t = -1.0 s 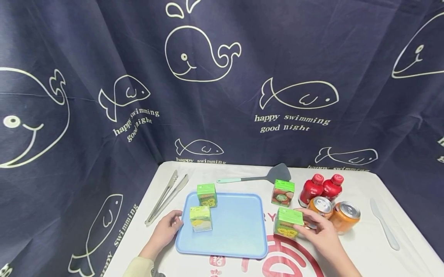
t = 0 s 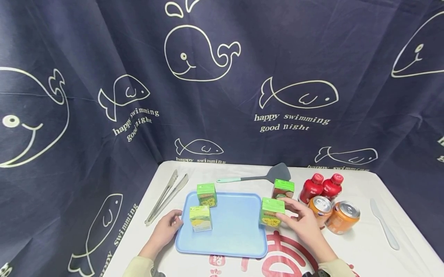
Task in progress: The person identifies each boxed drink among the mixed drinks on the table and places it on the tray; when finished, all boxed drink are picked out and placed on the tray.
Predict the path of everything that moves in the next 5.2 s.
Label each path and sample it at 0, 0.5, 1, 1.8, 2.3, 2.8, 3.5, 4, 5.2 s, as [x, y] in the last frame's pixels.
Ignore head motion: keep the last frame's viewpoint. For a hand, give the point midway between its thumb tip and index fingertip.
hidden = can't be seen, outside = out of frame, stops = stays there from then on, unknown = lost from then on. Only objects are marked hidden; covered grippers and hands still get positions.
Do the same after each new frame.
green drink box with yellow fruit: [272, 212] [264, 209] [258, 206] [249, 200] [245, 199] [239, 198] [234, 196] stops
right hand: [283, 207] [275, 203] [268, 200] [258, 194] [254, 193] [248, 191] [242, 189] [240, 188] [251, 187]

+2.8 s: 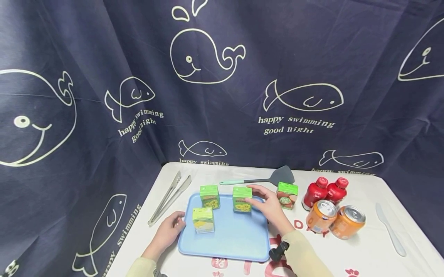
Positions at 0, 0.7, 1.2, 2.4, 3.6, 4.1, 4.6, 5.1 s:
right hand: [251, 193] [245, 191] [243, 191] [254, 189] [298, 182] [298, 187] stops

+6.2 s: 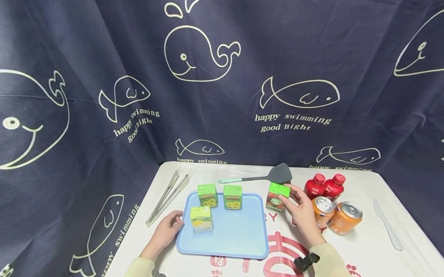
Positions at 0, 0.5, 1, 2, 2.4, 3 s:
green and brown drink box: [278, 197] [277, 200] [277, 202] [264, 206] [254, 209] [242, 214]
right hand: [287, 191] [286, 194] [285, 196] [272, 199] [261, 202] [248, 206]

